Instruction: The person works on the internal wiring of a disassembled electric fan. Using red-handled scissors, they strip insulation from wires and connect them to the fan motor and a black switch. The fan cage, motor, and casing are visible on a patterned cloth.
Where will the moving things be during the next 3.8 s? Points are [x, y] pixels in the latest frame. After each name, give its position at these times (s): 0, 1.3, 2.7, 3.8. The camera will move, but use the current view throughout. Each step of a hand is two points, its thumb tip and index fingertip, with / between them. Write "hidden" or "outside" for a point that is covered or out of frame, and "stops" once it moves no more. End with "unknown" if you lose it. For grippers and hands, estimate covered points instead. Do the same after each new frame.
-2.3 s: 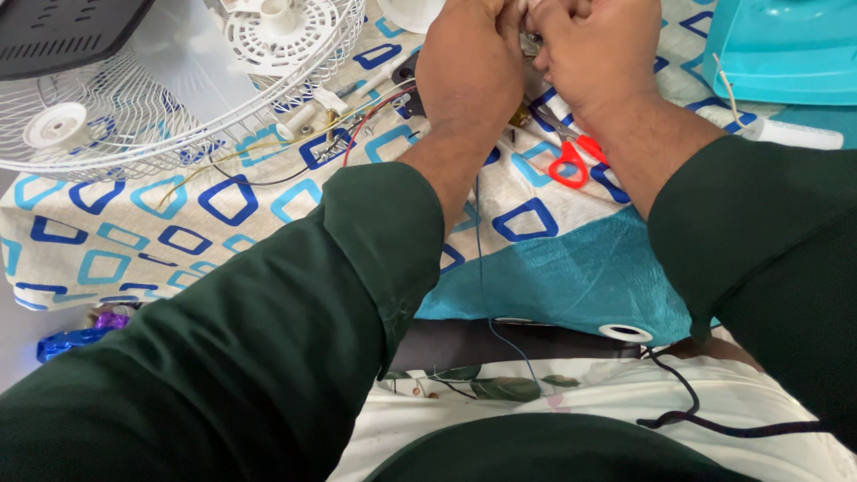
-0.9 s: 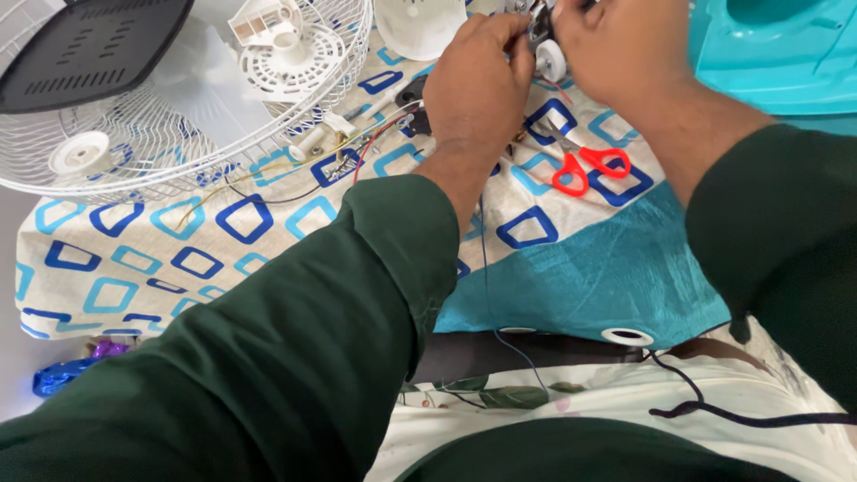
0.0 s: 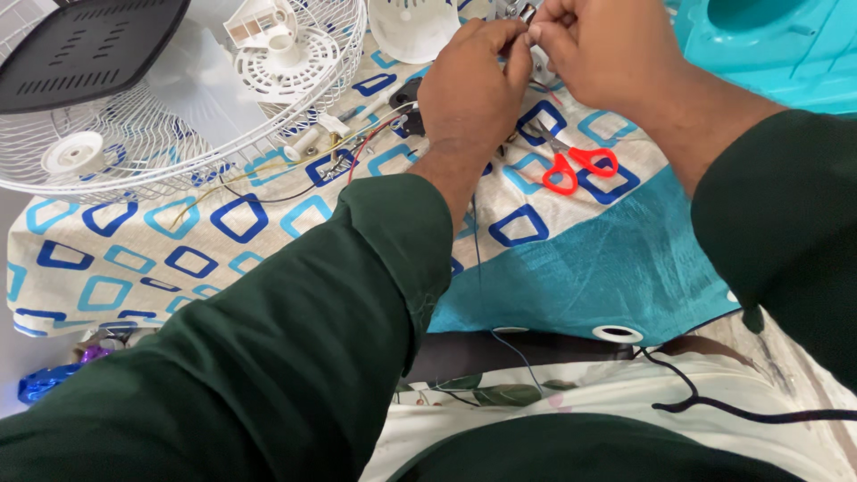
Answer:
right hand: [537, 28]/[543, 36] [544, 28]/[548, 49] [569, 27]/[566, 20] [542, 45]/[550, 44]

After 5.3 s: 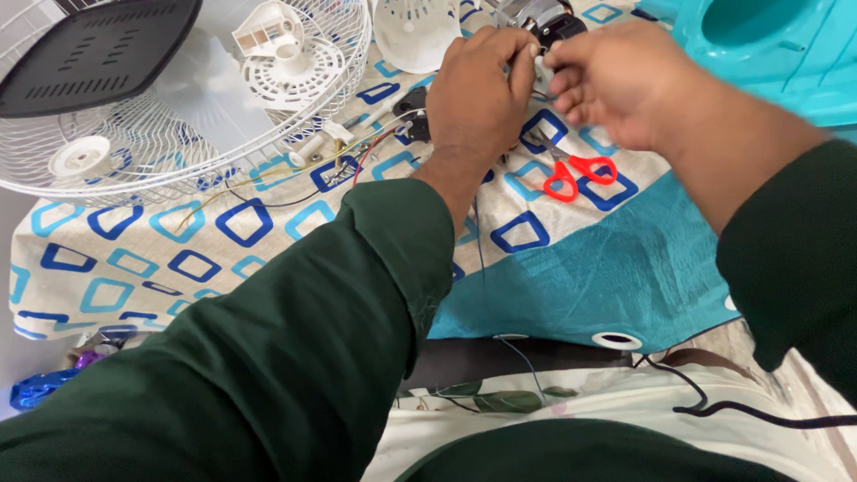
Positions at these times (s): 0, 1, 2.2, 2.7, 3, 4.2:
left hand: [532, 48]/[530, 43] [531, 51]/[528, 47] [531, 51]/[531, 47] [530, 50]/[527, 46] [529, 52]/[524, 48] [522, 84]/[497, 65]
right hand: [548, 57]/[548, 65] [551, 55]/[559, 44] [548, 45]/[548, 60] [547, 46]/[555, 50] [546, 45]/[542, 65] [553, 135]/[573, 137]

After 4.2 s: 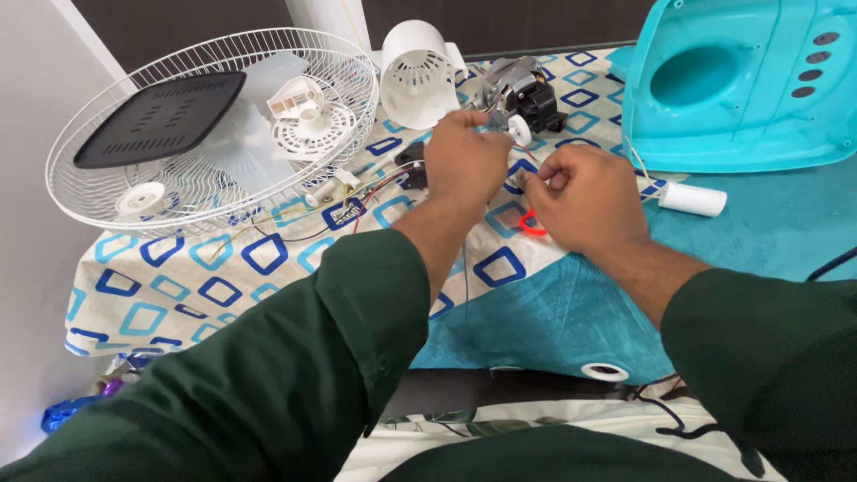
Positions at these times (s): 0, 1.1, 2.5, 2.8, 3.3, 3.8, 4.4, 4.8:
thin blue wire: [466, 274] [527, 228] [569, 250] [568, 248] [567, 248] [562, 241] [540, 245] [540, 246]
left hand: [502, 139]/[481, 124] [512, 140]/[520, 137] [508, 142]/[513, 127] [509, 145]/[513, 124] [508, 153]/[501, 115] [500, 153]/[507, 111] stops
right hand: [526, 180]/[544, 182] [551, 177]/[550, 179] [516, 141]/[521, 132] [516, 141]/[521, 128] [521, 139]/[522, 136] [518, 134]/[516, 142] stops

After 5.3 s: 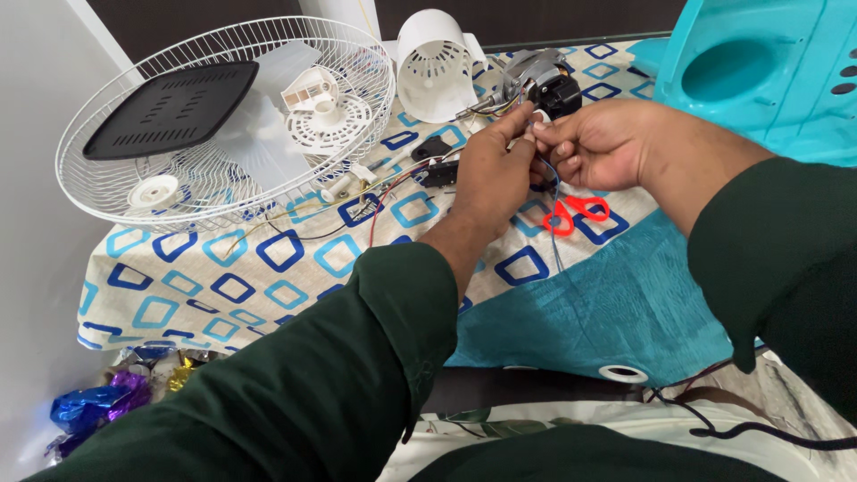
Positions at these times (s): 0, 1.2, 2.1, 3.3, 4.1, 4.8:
thin blue wire: [554, 244] [539, 242] [529, 238] [545, 246] stops
thin red wire: [376, 209] [376, 209] [376, 209] [357, 162] [487, 275] [536, 287]
left hand: [531, 136]/[535, 102] [530, 137]/[538, 103] [540, 154]/[516, 106] [351, 191]/[357, 213] [423, 359]/[421, 352] [497, 156]/[508, 164]
right hand: [537, 125]/[538, 133] [535, 126]/[533, 130] [574, 180]/[582, 177] [442, 224]/[443, 228] [578, 70]/[541, 90] [517, 169]/[500, 200]

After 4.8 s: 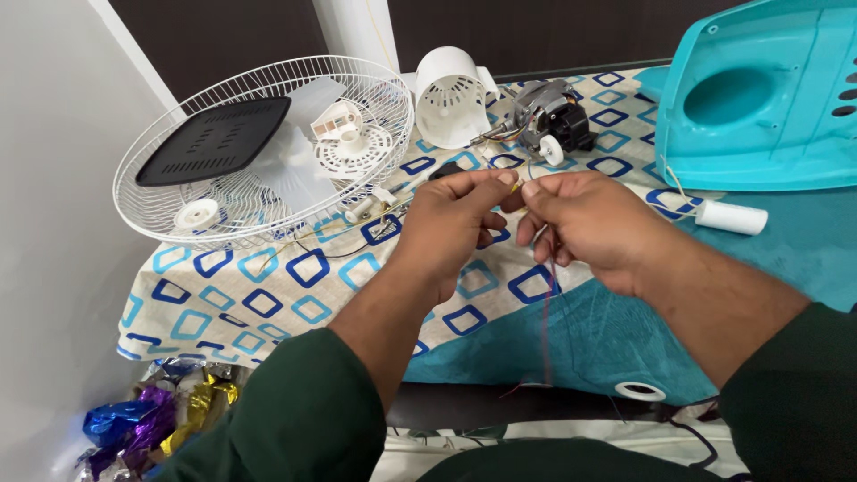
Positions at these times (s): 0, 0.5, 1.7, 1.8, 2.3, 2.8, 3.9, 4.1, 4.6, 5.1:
thin red wire: [548, 301] [542, 296] [515, 258] [515, 258] [510, 255] stops
left hand: [508, 177]/[518, 185] [500, 160]/[505, 170] [515, 80]/[516, 72] [515, 88]/[511, 66] [516, 88]/[487, 71] [518, 94]/[491, 79] [523, 92]/[524, 101] [522, 97]/[518, 113] [527, 99]/[525, 102] [524, 102]/[528, 110]
right hand: [527, 189]/[512, 218] [513, 172]/[501, 197] [523, 99]/[520, 98] [527, 96]/[522, 100] [527, 98]/[520, 80] [526, 95]/[518, 92] [535, 92]/[533, 85] [543, 91]/[536, 58] [539, 93]/[538, 88] [537, 94]/[534, 81]

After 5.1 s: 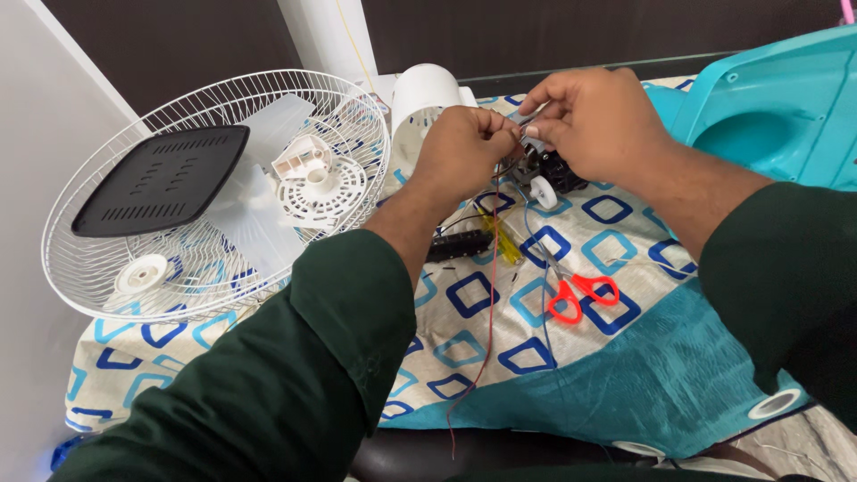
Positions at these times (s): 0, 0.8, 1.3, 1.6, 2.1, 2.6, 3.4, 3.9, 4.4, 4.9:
left hand: [516, 135]/[519, 143] [520, 132]/[524, 139] [527, 134]/[525, 145] [534, 143]/[529, 143] [533, 148]/[532, 151] [523, 150]/[524, 150] [527, 150]/[526, 150] stops
right hand: [530, 127]/[527, 112] [537, 124]/[538, 114] [541, 129]/[544, 121] [544, 128]/[545, 136] [548, 144]/[552, 135] [564, 145]/[559, 131] [540, 145]/[543, 143] [554, 132]/[540, 150] [547, 146]/[541, 137] [539, 143]/[541, 150]

